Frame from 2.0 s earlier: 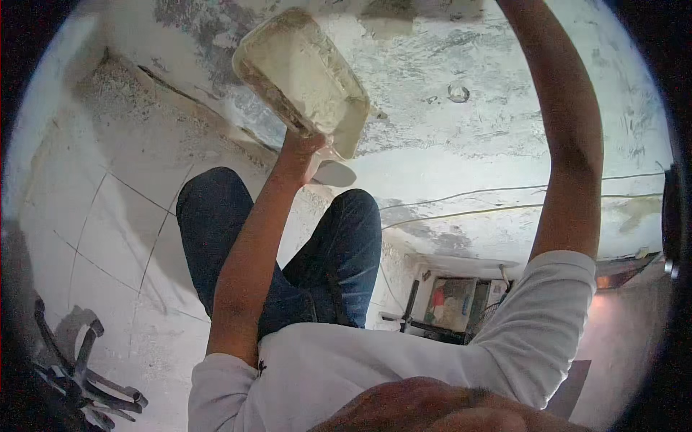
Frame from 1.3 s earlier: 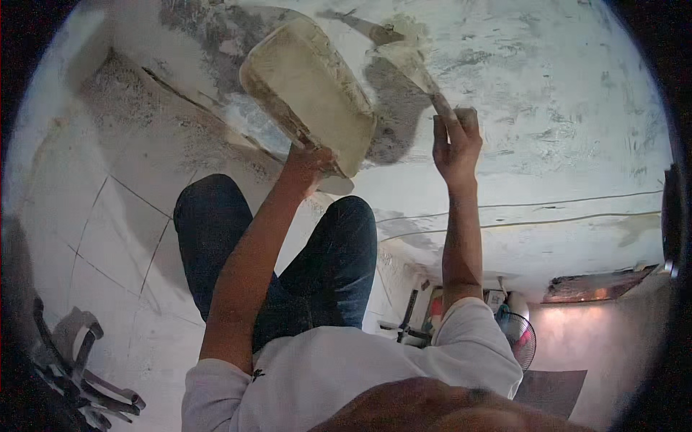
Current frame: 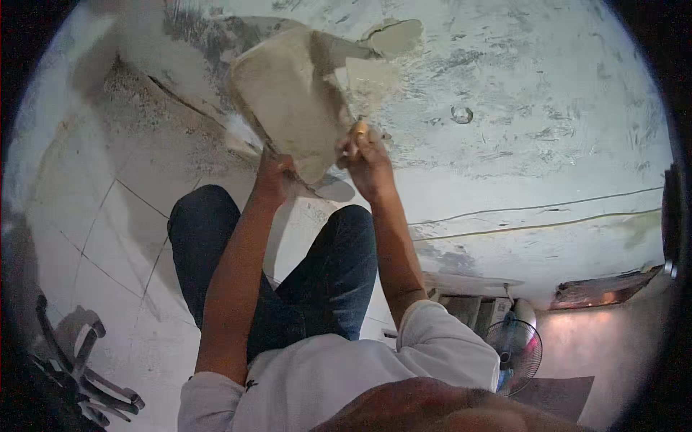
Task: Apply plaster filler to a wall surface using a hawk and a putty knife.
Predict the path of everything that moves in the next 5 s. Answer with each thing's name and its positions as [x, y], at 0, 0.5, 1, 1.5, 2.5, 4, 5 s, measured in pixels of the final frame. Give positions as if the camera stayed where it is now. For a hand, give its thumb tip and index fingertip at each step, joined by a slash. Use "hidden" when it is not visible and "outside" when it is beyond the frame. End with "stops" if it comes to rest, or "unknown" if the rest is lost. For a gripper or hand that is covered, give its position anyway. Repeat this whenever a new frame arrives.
rectangular plastic plaster tray: [289, 103] [261, 107] [284, 109] [288, 109] stops
putty knife with orange handle: [362, 108] [325, 92] [354, 70] [373, 67] [410, 68] [377, 60] [417, 89]
left hand: [298, 165]/[300, 139] [272, 156]/[276, 156] [291, 158]/[296, 159] [306, 171]/[298, 148] [320, 173]/[308, 143] [307, 161]/[299, 142] [310, 164]/[305, 149]
right hand: [365, 135]/[354, 132] [310, 108]/[307, 103] [335, 83]/[331, 82] [357, 86]/[354, 78] [422, 108]/[416, 73] [371, 75]/[367, 74] [428, 121]/[419, 98]

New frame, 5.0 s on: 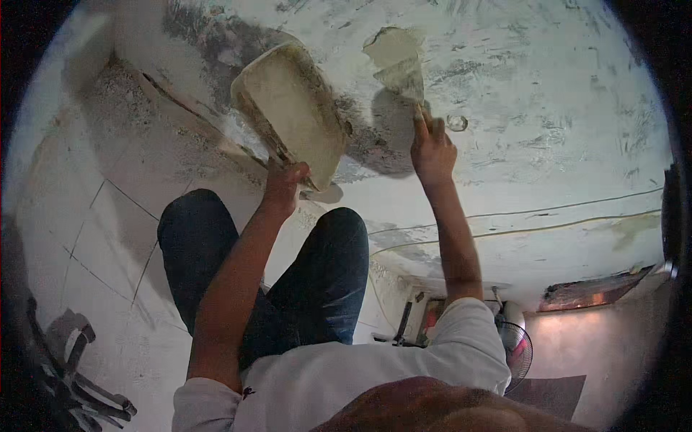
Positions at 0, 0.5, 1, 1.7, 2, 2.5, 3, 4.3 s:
rectangular plastic plaster tray: [290, 113] [277, 114] [276, 117] [286, 117] [287, 116] [281, 116] [275, 110] [284, 111]
putty knife with orange handle: [414, 96] [335, 103] [354, 70] [406, 85] [404, 75] [351, 111] [337, 82] [405, 114]
left hand: [306, 168]/[301, 152] [293, 172]/[289, 153] [292, 174]/[292, 160] [297, 169]/[294, 154] [298, 166]/[292, 149] [295, 173]/[291, 162] [293, 172]/[291, 151] [291, 168]/[288, 156]
right hand: [423, 128]/[416, 105] [338, 117]/[328, 114] [355, 82]/[343, 77] [408, 105]/[415, 83] [410, 112]/[406, 86] [352, 129]/[345, 124] [339, 93]/[329, 88] [406, 140]/[410, 118]

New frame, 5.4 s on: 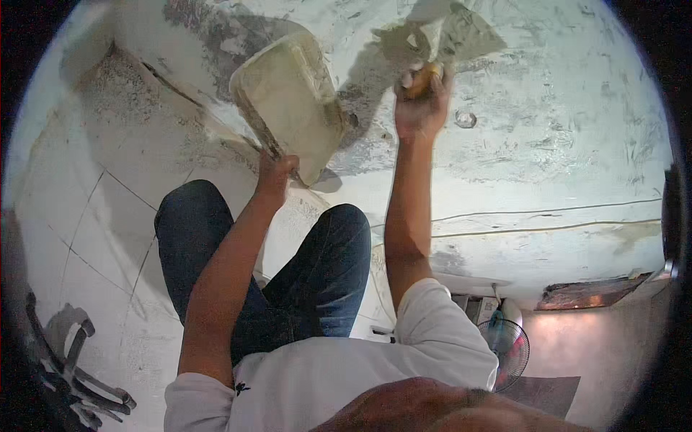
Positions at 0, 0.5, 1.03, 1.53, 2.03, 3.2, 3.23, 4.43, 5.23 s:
rectangular plastic plaster tray: [289, 105] [288, 101] [288, 105] [273, 119] [277, 121] [290, 109] stops
putty knife with orange handle: [446, 56] [412, 62] [374, 110] [321, 73] [391, 47] [379, 129] [370, 125] [412, 78] [415, 125]
left hand: [298, 165]/[293, 145] [296, 160]/[293, 138] [295, 153]/[287, 159] [281, 166]/[282, 157] [286, 165]/[286, 150] [297, 165]/[292, 160] [296, 164]/[291, 160] [293, 165]/[289, 148] [295, 164]/[292, 146]
right hand: [437, 77]/[438, 63] [420, 95]/[415, 76] [362, 132]/[356, 120] [318, 81]/[305, 86] [388, 52]/[376, 45] [382, 148]/[381, 134] [375, 144]/[372, 133] [424, 98]/[425, 77] [427, 139]/[418, 127]

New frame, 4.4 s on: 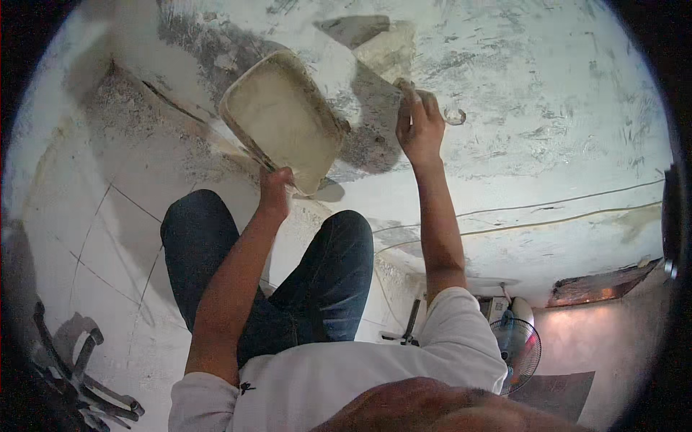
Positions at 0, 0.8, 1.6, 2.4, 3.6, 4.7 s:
putty knife with orange handle: [397, 80] [406, 126] [436, 77] [408, 141] [404, 76] [374, 79]
right hand: [410, 98]/[408, 78] [418, 139]/[409, 128] [440, 98]/[434, 86] [406, 158]/[405, 148] [414, 101]/[416, 81] [380, 95]/[367, 94]

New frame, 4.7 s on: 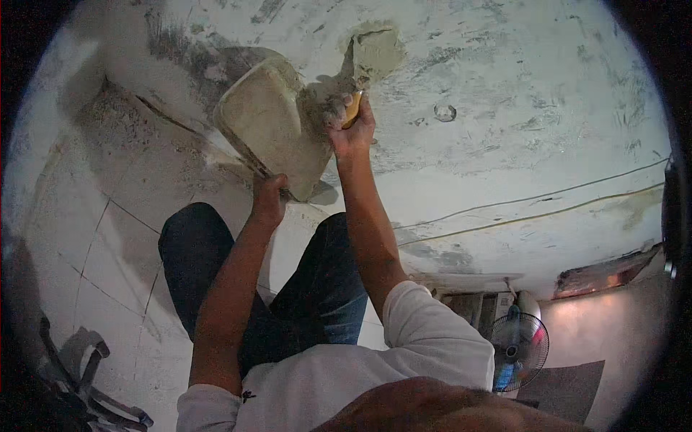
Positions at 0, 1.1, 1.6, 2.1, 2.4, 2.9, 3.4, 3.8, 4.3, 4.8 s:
rectangular plastic plaster tray: [272, 125] [274, 126] [273, 128] [262, 128] [271, 130] [273, 126] [282, 140] [279, 138] [275, 141] [281, 146]
putty knife with orange handle: [362, 81] [375, 68] [335, 124] [334, 72] [397, 56] [328, 162] [343, 192] [355, 170] [359, 150] [332, 168]
left hand: [283, 177]/[285, 168] [286, 176]/[283, 160] [283, 177]/[283, 164] [273, 177]/[270, 183] [274, 175]/[271, 181] [282, 176]/[282, 162] [283, 179]/[279, 158] [279, 176]/[279, 159] [269, 170]/[275, 161] [272, 180]/[265, 153]
right hand: [369, 97]/[356, 96] [386, 105]/[383, 74] [347, 138]/[338, 131] [340, 85]/[326, 84] [403, 68]/[388, 63] [347, 180]/[340, 168] [363, 203]/[357, 198] [381, 184]/[369, 172] [375, 164]/[371, 155] [351, 172]/[348, 169]

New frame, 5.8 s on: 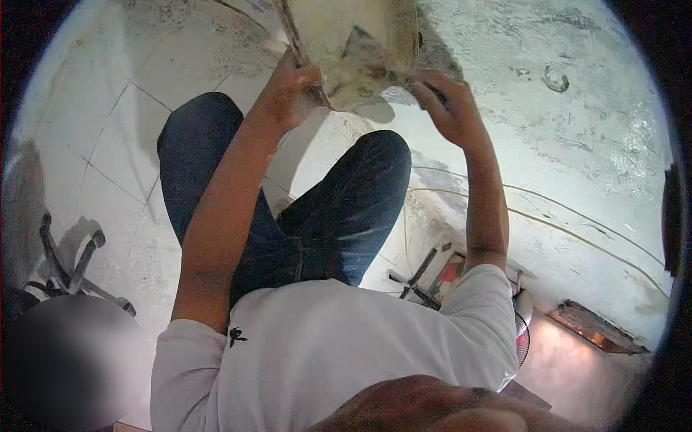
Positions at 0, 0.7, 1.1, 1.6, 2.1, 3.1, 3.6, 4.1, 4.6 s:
rectangular plastic plaster tray: [349, 35] [338, 9] outside outside outside outside outside outside outside
putty knife with orange handle: [389, 73] [425, 69] [493, 63] [495, 51] [491, 41] [500, 40] outside outside [478, 53]
left hand: [323, 69]/[326, 42] [336, 78]/[331, 36] [360, 70]/[342, 27] [370, 56]/[349, 21] [370, 55]/[345, 16] [361, 61]/[345, 24] [358, 60]/[343, 26] [359, 57]/[345, 28] [349, 58]/[330, 29]
right hand: [418, 85]/[412, 74] [451, 88]/[433, 75] [498, 94]/[495, 72] [497, 78]/[504, 62] [504, 77]/[505, 53] [495, 70]/[501, 53] [478, 13]/[482, 7] [491, 29]/outside [475, 76]/[480, 57]

